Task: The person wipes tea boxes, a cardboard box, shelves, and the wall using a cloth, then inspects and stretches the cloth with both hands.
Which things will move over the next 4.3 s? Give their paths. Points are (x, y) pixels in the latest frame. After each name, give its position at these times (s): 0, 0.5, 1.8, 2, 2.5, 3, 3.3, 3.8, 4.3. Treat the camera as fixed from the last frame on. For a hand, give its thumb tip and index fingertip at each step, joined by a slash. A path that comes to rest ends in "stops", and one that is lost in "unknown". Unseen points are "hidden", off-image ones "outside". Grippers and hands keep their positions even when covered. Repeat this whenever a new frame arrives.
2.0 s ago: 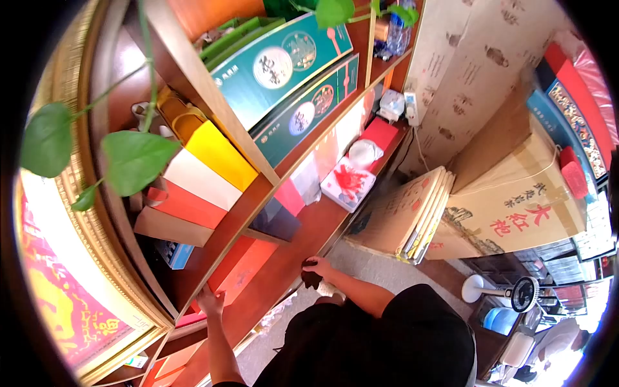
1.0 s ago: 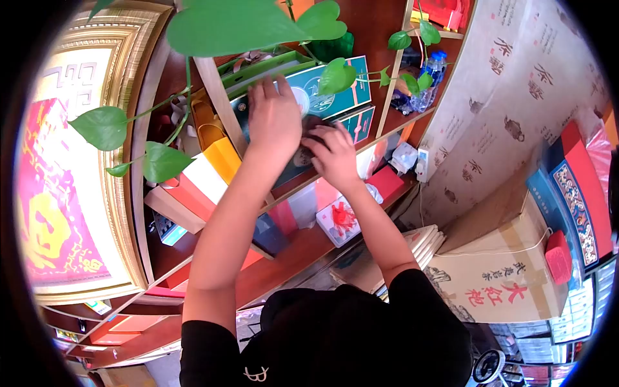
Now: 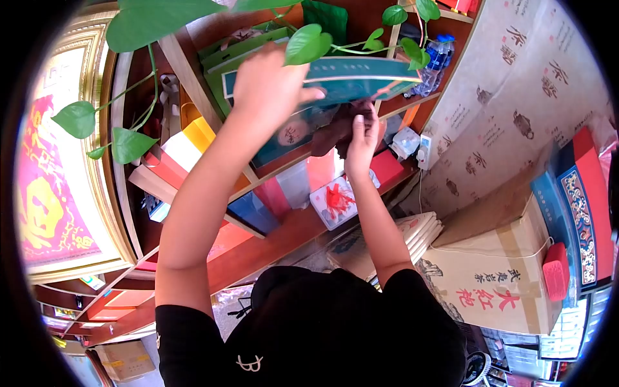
dark brown cloth: (337, 134) (392, 173) (325, 247) (344, 206) (336, 235) (359, 223) (380, 184) (391, 241) (361, 235)
long teal tea box: (324, 82) (361, 176) (314, 204) (336, 210) (316, 199) (335, 216) (332, 226) (350, 214) (330, 224)
left hand: (318, 90)/(309, 55) (346, 204)/(327, 191) (294, 229)/(296, 220) (311, 237)/(308, 220) (298, 224)/(308, 219) (326, 245)/(319, 221) (337, 261)/(327, 231) (346, 250)/(336, 220) (287, 245)/(299, 223)
right hand: (358, 117)/(365, 104) (383, 181)/(399, 164) (314, 276)/(309, 258) (333, 234)/(337, 211) (313, 266)/(311, 244) (372, 237)/(375, 215) (377, 202)/(382, 177) (360, 257)/(376, 224) (362, 245)/(364, 245)

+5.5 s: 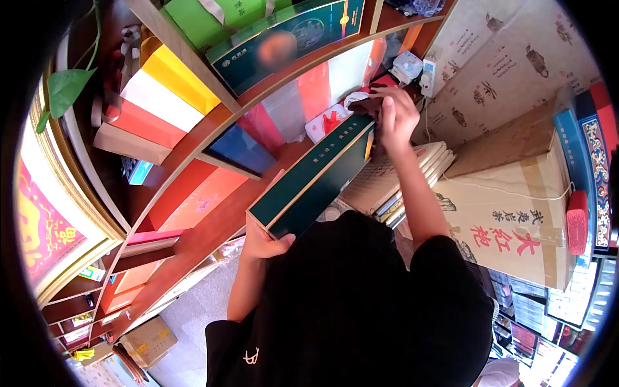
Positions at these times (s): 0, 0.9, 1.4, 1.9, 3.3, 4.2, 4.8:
dark brown cloth: (372, 108) (388, 132) (422, 155) (386, 217) (327, 172) (302, 217) (425, 205)
long teal tea box: (314, 176) (312, 168) (331, 159) (320, 146) (277, 205) (234, 218) (230, 215)
left hand: (291, 237)/(285, 186) (273, 229)/(266, 186) (274, 196)/(307, 161) (331, 178)/(321, 151) (207, 214)/(238, 205) (202, 228)/(206, 227) (287, 193)/(284, 182)
right hand: (387, 96)/(374, 97) (386, 110)/(370, 101) (411, 174)/(417, 168) (381, 216)/(367, 213) (310, 144)/(311, 142) (295, 216)/(301, 213) (438, 188)/(438, 191)

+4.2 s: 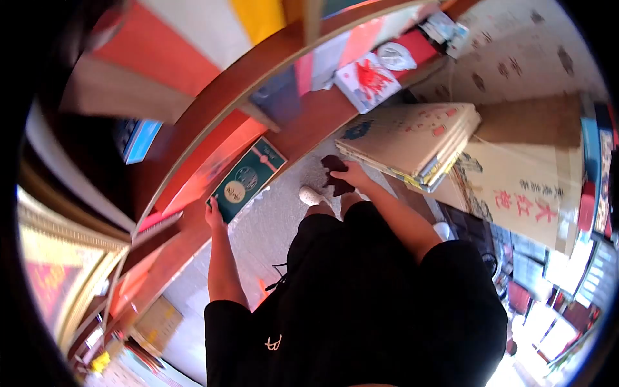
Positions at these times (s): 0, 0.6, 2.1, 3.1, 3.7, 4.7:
dark brown cloth: (337, 174) (461, 165) (504, 110) (549, 126) (484, 133) (589, 233)
bundle of flattened cardboard boxes: (411, 140) (411, 140) (396, 113) (450, 86) (452, 113) (452, 113)
white power cord: (579, 183) (579, 183) (549, 135) (565, 119) (532, 167) (546, 142)
left hand: (211, 197)/(215, 195) (329, 149)/(325, 136) (403, 139)/(401, 100) (458, 108)/(467, 83) (461, 125)/(461, 117) (523, 55)/(521, 50)
right hand: (331, 174)/(334, 170) (475, 150)/(471, 152) (528, 111)/(520, 98) (571, 125)/(572, 107) (505, 131)/(494, 117) (588, 222)/(600, 200)

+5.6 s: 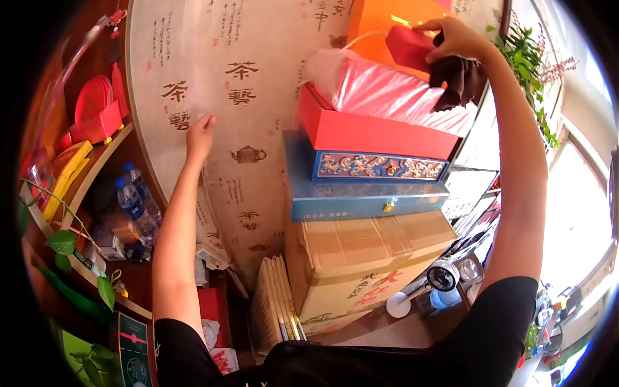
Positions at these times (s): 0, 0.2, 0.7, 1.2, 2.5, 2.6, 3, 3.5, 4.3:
dark brown cloth: (457, 79) (449, 82) (449, 97) (463, 135) (343, 234) (343, 234) (338, 230) (339, 247) (422, 185)
white power cord: (290, 85) (289, 87) (303, 112) (302, 105) (239, 261) stops
left hand: (213, 115)/(209, 110) (232, 118)/(230, 113) (281, 132)/(281, 129) (279, 137)/(281, 131) (290, 133)/(284, 128) (290, 134)/(284, 130) (247, 181)/(249, 181) (281, 284)/(268, 275) (273, 249)/(263, 239)
right hand: (432, 54)/(417, 25) (425, 62)/(406, 38) (435, 66)/(422, 38) (458, 93)/(445, 60) (315, 211)/(315, 190) (314, 210)/(315, 192) (317, 209)/(329, 194) (346, 257)/(338, 238) (423, 195)/(427, 181)

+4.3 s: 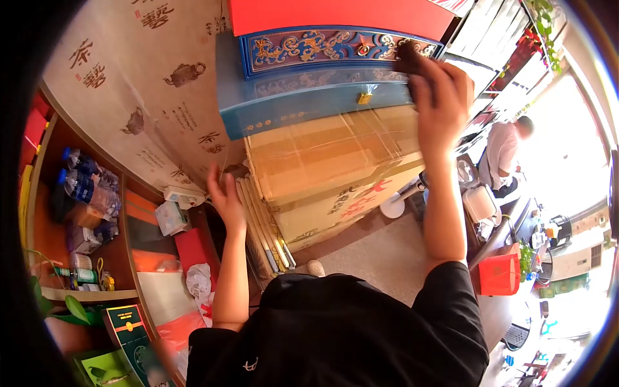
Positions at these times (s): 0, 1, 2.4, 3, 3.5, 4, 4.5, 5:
dark brown cloth: (410, 64) (290, 92) (225, 81) (223, 69) (249, 105) (371, 114) (295, 148) (296, 182)
left hand: (227, 175)/(215, 165) (241, 118)/(219, 107) (179, 165)/(212, 136) (182, 192)/(207, 168) (203, 175)/(224, 155) (193, 176)/(205, 149) (235, 110)/(234, 97) (226, 123)/(187, 72)
right hand: (413, 78)/(417, 58) (309, 103)/(287, 85) (217, 75)/(218, 63) (207, 54)/(213, 47) (262, 111)/(251, 91) (388, 88)/(371, 70) (372, 115)/(341, 63) (365, 165)/(346, 126)

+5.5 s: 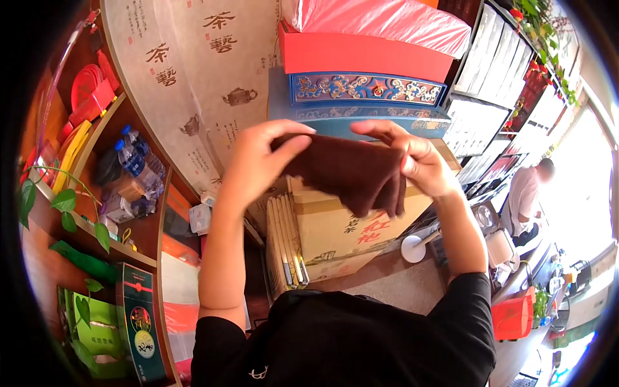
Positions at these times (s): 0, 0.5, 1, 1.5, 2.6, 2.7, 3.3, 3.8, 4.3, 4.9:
dark brown cloth: (346, 172) (337, 98) (418, 110) (316, 124) (448, 139) (428, 159) (194, 333) (177, 350) (162, 363) (120, 325)
long teal tea box: (140, 322) (140, 322) (140, 322) (140, 322) (140, 322) (140, 322) (140, 322) (138, 316) (137, 308) (153, 330)
left hand: (307, 144)/(309, 136) (291, 129)/(287, 111) (291, 125)/(287, 110) (284, 127)/(277, 109) (244, 286)/(245, 275) (242, 298)/(243, 286) (181, 366)/(162, 361) (144, 356)/(126, 354) (142, 357)/(126, 353) (150, 354)/(135, 357)
right hand: (403, 161)/(380, 165) (335, 121)/(324, 104) (416, 118)/(410, 112) (326, 147)/(311, 147) (455, 149)/(450, 143) (435, 159)/(431, 146) (192, 343)/(188, 332) (121, 345)/(122, 338) (130, 358)/(128, 354) (124, 329)/(115, 320)

